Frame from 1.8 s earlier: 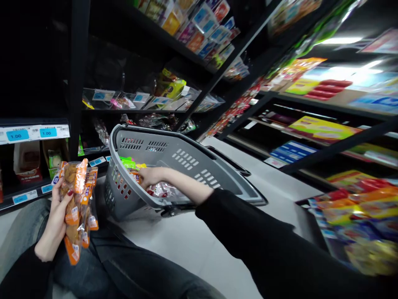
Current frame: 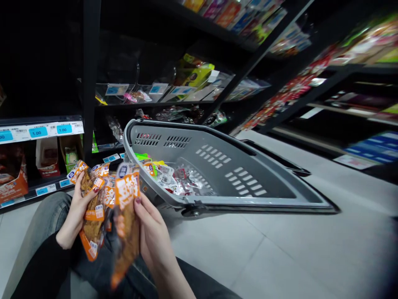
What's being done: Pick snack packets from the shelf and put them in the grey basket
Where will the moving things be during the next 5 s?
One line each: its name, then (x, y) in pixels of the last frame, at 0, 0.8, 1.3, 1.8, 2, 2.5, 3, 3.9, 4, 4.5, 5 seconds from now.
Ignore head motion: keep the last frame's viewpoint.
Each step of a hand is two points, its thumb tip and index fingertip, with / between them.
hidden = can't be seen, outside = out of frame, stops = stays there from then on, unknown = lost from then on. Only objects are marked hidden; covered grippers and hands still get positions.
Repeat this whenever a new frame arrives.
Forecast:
orange snack packet: (126, 223) (165, 234) (169, 244) (124, 223) (123, 219) (124, 219) (142, 240) (183, 151) (164, 162) (146, 166) (146, 166)
bunch of orange snack packets: (93, 206) (96, 206) (96, 207) (93, 206) (92, 207) (94, 202) (97, 206) (96, 206) (96, 207) (102, 210) (104, 223)
left hand: (96, 187)/(85, 171) (98, 188)/(87, 172) (98, 187)/(89, 171) (97, 189)/(87, 172) (97, 188)/(87, 171) (97, 188)/(87, 172) (97, 188)/(85, 171) (97, 187)/(85, 171) (97, 187)/(85, 172) (105, 196)/(94, 172) (114, 216)/(114, 186)
right hand: (134, 198)/(128, 195) (171, 209)/(147, 210) (193, 236)/(148, 229) (142, 205)/(147, 216) (139, 202)/(140, 208) (144, 197)/(144, 202) (154, 209)/(149, 214) (188, 145)/(202, 146) (170, 160)/(182, 158) (156, 149)/(158, 150) (118, 194)/(118, 195)

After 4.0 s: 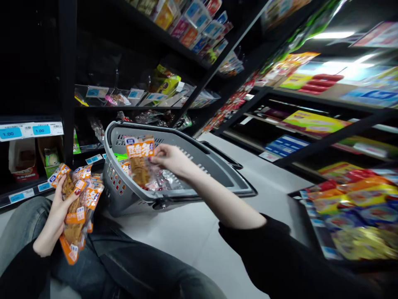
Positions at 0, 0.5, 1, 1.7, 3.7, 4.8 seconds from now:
orange snack packet: (141, 161) (126, 165) stops
orange snack packet: hidden hidden hidden outside (79, 223) (172, 241)
bunch of orange snack packets: (78, 208) (83, 211) (85, 224) (84, 198) (65, 177) hidden
left hand: (78, 188)/(66, 174) (87, 197)/(75, 174) (95, 216)/(96, 186) (83, 197)/(80, 174) (71, 193)/(75, 191) unknown
right hand: (145, 160)/(155, 157) (133, 150)/(134, 151) (99, 194)/(99, 194) outside (81, 211)/(93, 195) (158, 200)/(146, 205)

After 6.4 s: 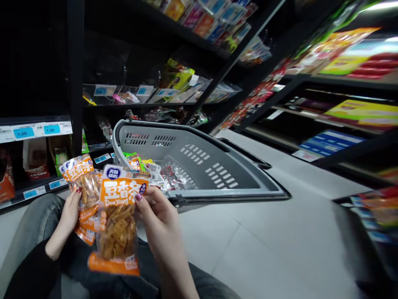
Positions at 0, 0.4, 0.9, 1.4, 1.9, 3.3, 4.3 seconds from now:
orange snack packet: (118, 221) (160, 232) (152, 228) (184, 180) (141, 168) hidden hidden
orange snack packet: hidden hidden hidden hidden hidden (133, 197) (168, 209)
right hand: (136, 193)/(137, 197) (143, 194)/(134, 197) (128, 191)/(125, 192) (211, 163)/(214, 167) (148, 164)/(147, 167) (142, 193)/(147, 192) (183, 184)/(140, 192)

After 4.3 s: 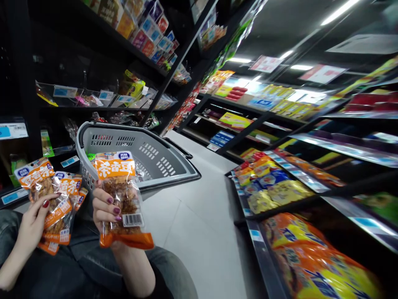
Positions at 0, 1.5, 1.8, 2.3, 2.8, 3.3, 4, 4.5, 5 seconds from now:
orange snack packet: (121, 200) (121, 143) (105, 159) (100, 165) (95, 164) (95, 164) hidden hidden hidden
orange snack packet: (41, 188) (43, 189) (45, 189) (45, 189) (60, 189) (68, 198) (94, 198) (111, 212) (107, 209)
bunch of orange snack packets: (55, 204) (58, 206) (59, 206) (58, 206) (65, 229) (61, 249) (58, 209) stops
left hand: (49, 202)/(56, 196) (52, 202)/(59, 197) (52, 202)/(59, 196) (52, 202)/(60, 197) (62, 215)/(71, 206) (72, 232)/(57, 185) (58, 202)/(45, 186) stops
right hand: (132, 177)/(98, 190) (127, 139)/(132, 141) (109, 161)/(111, 162) (96, 171)/(98, 167) (66, 196)/(72, 185) (80, 184)/(76, 180) (110, 183)/(110, 187) (124, 192)/(90, 199) (118, 191)/(88, 193)

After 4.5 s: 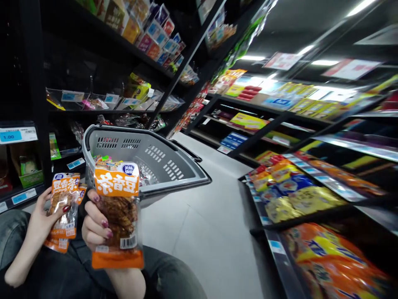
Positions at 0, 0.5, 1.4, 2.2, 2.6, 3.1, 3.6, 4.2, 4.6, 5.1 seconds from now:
orange snack packet: (118, 215) (114, 212) (94, 226) (95, 202) (91, 217) (132, 218) (155, 214) (107, 166) (104, 164) (104, 164)
bunch of orange snack packets: (64, 211) (63, 211) (65, 212) (63, 208) (62, 210) (64, 210) (64, 211) (64, 208) (63, 207) (67, 232)
left hand: (65, 204)/(53, 186) (65, 205)/(54, 187) (64, 206)/(53, 188) (64, 205)/(54, 187) (65, 205)/(54, 189) (65, 204)/(53, 187) (64, 204)/(53, 187) (65, 205)/(55, 196) (64, 203)/(53, 196) (68, 210)/(67, 197)
right hand: (131, 195)/(97, 202) (124, 194)/(95, 196) (98, 193)/(91, 203) (114, 184)/(113, 187) (115, 195)/(111, 196) (126, 188)/(102, 209) (156, 177)/(127, 184) (117, 165)/(116, 167) (106, 158)/(109, 159) (73, 206)/(82, 201)

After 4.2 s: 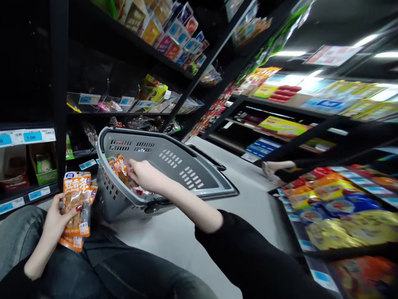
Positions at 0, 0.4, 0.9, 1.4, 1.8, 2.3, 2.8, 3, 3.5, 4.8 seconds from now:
orange snack packet: hidden hidden (83, 208) (104, 207) (106, 211) (152, 225) (151, 217) (167, 234) (121, 218) (187, 149)
bunch of orange snack packets: (76, 209) (76, 208) (80, 234) (71, 209) (74, 212) (75, 214) (76, 213) (76, 214) hidden (77, 213)
left hand: (78, 206)/(68, 197) (77, 204)/(67, 196) (82, 212)/(80, 198) (75, 203)/(73, 192) (76, 206)/(75, 193) stops
right hand: (132, 169)/(131, 172) (121, 162)/(125, 163) (87, 208)/(95, 204) (117, 202)/(122, 206) (122, 202)/(124, 204) (141, 204)/(129, 210) (138, 192)/(131, 203) (150, 200)/(139, 232) (146, 204)/(141, 214) (181, 152)/(175, 159)

